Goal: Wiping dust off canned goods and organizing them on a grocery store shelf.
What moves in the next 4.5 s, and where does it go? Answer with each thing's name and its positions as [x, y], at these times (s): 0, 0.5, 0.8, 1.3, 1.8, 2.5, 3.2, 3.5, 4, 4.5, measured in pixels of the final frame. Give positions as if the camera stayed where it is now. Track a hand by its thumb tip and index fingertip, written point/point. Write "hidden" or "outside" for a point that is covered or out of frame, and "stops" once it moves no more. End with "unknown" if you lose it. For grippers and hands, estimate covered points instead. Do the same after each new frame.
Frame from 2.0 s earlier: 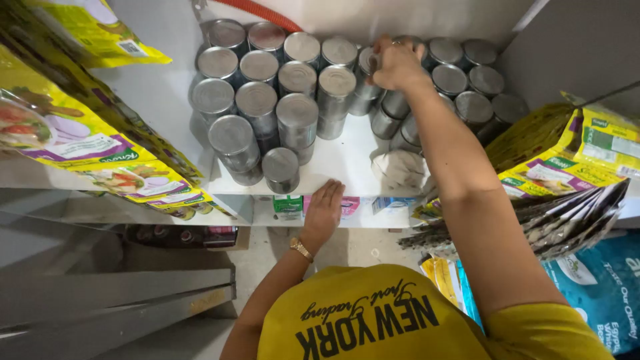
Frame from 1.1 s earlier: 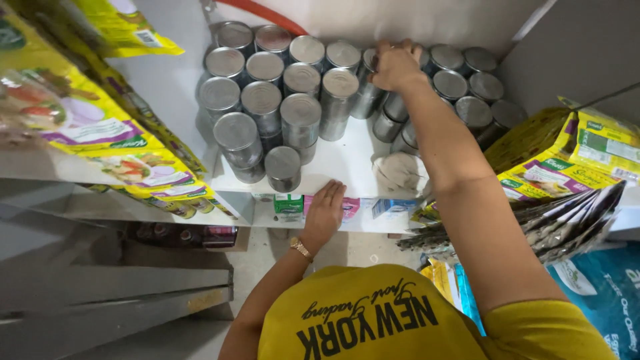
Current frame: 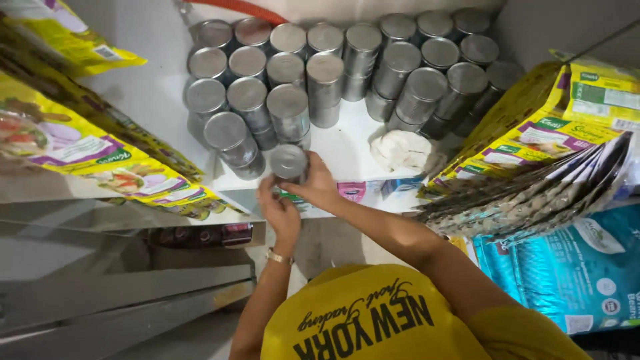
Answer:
silver tin can: [289, 165] [356, 116] [359, 106] [345, 112] stops
silver tin can: [230, 138] [230, 138] [230, 138] [230, 138] [230, 138] [230, 138] [230, 138] [226, 135] [229, 141] [322, 152]
left hand: [281, 199]/[270, 176] [315, 197]/[314, 176] [300, 200]/[290, 182] [294, 205]/[279, 191] [329, 204]/[345, 199] [344, 214]/[337, 198] [261, 177]/[221, 167] [262, 156]/[207, 147] [257, 148]/[213, 134] [323, 188]/[280, 159]
right hand: [283, 187]/[304, 151] [342, 132]/[368, 112] [345, 125]/[378, 108] [360, 123]/[374, 112] [333, 248]/[327, 225] [422, 212]/[372, 174] [343, 233]/[334, 222] [317, 180]/[310, 171] [229, 159]/[228, 110] [329, 167]/[326, 121]

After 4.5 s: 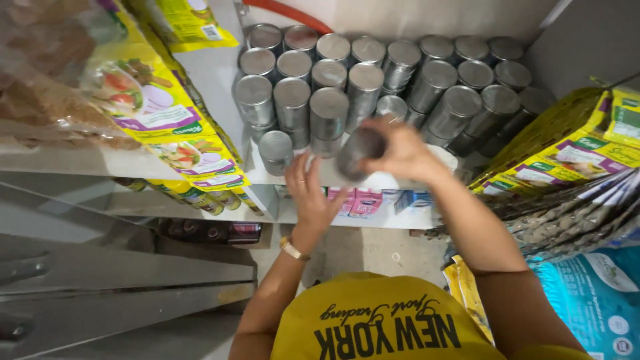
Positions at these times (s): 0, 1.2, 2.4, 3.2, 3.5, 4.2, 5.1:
silver tin can: [360, 153] [392, 88] [393, 95] stops
silver tin can: [276, 152] [276, 152] [327, 188] [351, 205] [324, 220] [273, 246] [354, 157]
white cloth: [443, 160] [443, 160] [407, 151] [380, 206] [357, 147] [252, 155] [400, 185]
left hand: [354, 189]/[317, 157] [315, 194]/[294, 173] [338, 204]/[303, 178] [362, 226]/[343, 191] [339, 239]/[309, 207] [294, 257]/[256, 237] [372, 172]/[337, 148]
right hand: [362, 169]/[363, 125] [384, 98]/[397, 77] [410, 167]/[407, 155] [387, 205]/[374, 200] [355, 163]/[351, 146] [254, 170]/[250, 154] [391, 175]/[389, 161]

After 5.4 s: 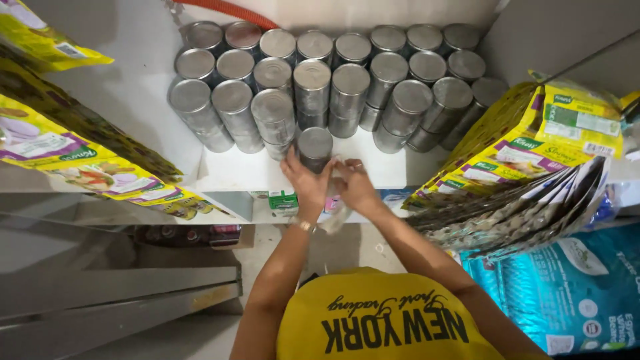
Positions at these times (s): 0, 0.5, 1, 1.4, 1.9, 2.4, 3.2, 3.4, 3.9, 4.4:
silver tin can: [408, 105] [408, 105] [407, 103] [403, 107] [358, 188] [357, 196] [348, 190] [353, 194] [324, 160] [335, 142]
white cloth: [337, 195] [329, 159] [375, 187] [409, 207] [383, 192] [362, 188] [370, 195] [380, 202] [378, 212] [345, 193]
left hand: [332, 164]/[293, 147] [317, 168]/[299, 146] [420, 126]/[383, 90] [418, 128]/[382, 92] [361, 207]/[355, 168] [363, 216]/[352, 172] [359, 212]/[351, 187] [349, 200]/[354, 185] [342, 181]/[304, 146] [328, 173]/[286, 123]
right hand: [341, 180]/[335, 161] [335, 166]/[330, 144] [376, 199]/[375, 196] [434, 224]/[421, 199] [385, 200]/[376, 189] [376, 186]/[368, 176] [375, 190]/[380, 175] [377, 176]/[374, 165] [366, 183]/[365, 189] [329, 177]/[346, 135]

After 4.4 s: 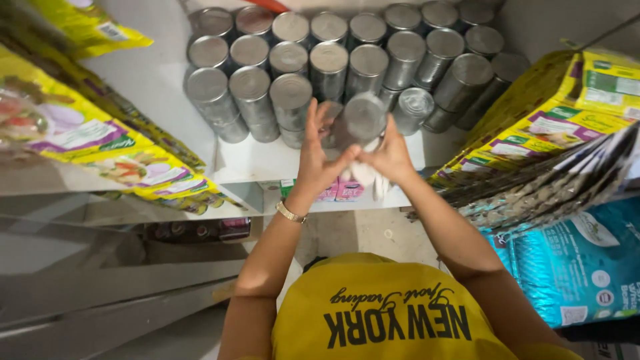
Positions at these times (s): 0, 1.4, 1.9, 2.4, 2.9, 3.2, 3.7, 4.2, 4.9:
silver tin can: [361, 119] [336, 93] stops
silver tin can: [412, 110] [418, 100] [401, 126] [384, 142] [388, 137] [387, 139] [390, 136] [391, 134] [385, 157]
white cloth: [368, 172] [423, 217] [432, 163] [388, 142] [395, 140] [392, 131] [392, 139] [412, 152] [402, 163]
left hand: [357, 150]/[313, 99] [428, 128]/[394, 96] [404, 144]/[377, 118] [395, 164]/[373, 130] [396, 159]/[375, 126] [394, 154]/[374, 126] [399, 154]/[376, 124] [395, 156]/[375, 121] [380, 158]/[383, 151]
right hand: [352, 156]/[369, 113] [445, 205]/[422, 197] [439, 177]/[443, 154] [392, 150]/[387, 141] [400, 154]/[397, 150] [386, 150]/[382, 146] [393, 162]/[394, 153] [416, 155]/[422, 147] [406, 137]/[402, 124]

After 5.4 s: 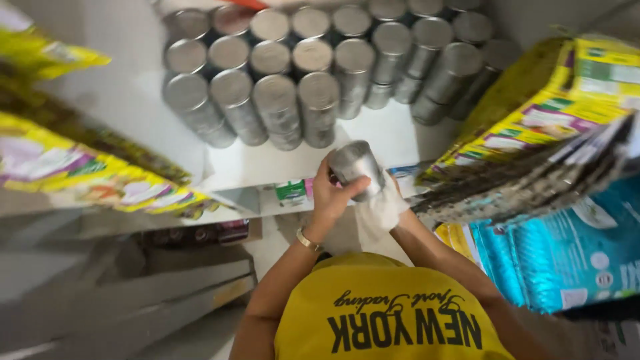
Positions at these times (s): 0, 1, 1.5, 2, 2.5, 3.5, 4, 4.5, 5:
silver tin can: [356, 170] [209, 159] stops
silver tin can: [455, 67] [455, 67] [455, 67] [455, 67] [435, 64] [346, 173] [347, 179] [356, 166] [339, 164]
white cloth: [385, 208] [357, 136] [384, 113] [382, 154] [379, 207] [354, 168] [347, 175] [347, 179] [367, 186]
left hand: [363, 178]/[343, 150] [239, 161]/[189, 159] [268, 181]/[221, 180] [419, 116]/[406, 80] [415, 75]/[410, 62] [355, 188]/[341, 150] [363, 198]/[348, 157] [357, 184]/[347, 144] [346, 189]/[328, 144]
right hand: [370, 165]/[364, 159] [356, 139]/[346, 128] [378, 121]/[382, 109] [366, 142]/[377, 122] [394, 203]/[386, 194] [365, 170]/[359, 162] [368, 177]/[355, 165] [360, 185]/[352, 174] [374, 183]/[366, 175]

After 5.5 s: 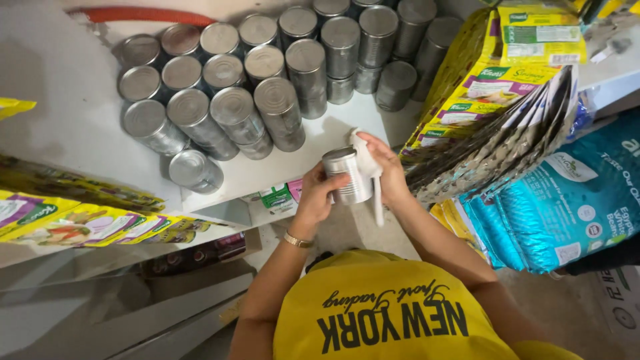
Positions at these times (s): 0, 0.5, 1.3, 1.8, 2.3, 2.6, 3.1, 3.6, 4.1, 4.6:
silver tin can: [346, 176] [292, 165] [300, 173] [343, 126] [325, 116] stops
silver tin can: [396, 85] [396, 85] [396, 85] [396, 85] [396, 85] [396, 85] [396, 85] [392, 108] [358, 169] [350, 168]
white cloth: [368, 162] [344, 141] [344, 162] [350, 191] [363, 190] [370, 191] [398, 211] [411, 208] [363, 161] [352, 179]
left hand: [345, 178]/[344, 162] [316, 182]/[274, 157] [323, 190]/[281, 162] [351, 147]/[341, 103] [336, 106]/[331, 93] [382, 129]/[378, 104] [371, 93]/[370, 92] [393, 130]/[370, 100] [365, 177]/[352, 147] [356, 190]/[337, 148]
right hand: [368, 149]/[358, 138] [358, 123]/[358, 121] [339, 152]/[325, 151] [363, 197]/[346, 195] [379, 190]/[362, 183] [388, 195]/[369, 187] [421, 224]/[401, 207] [427, 220]/[412, 201] [368, 171]/[359, 154] [368, 181]/[355, 175]

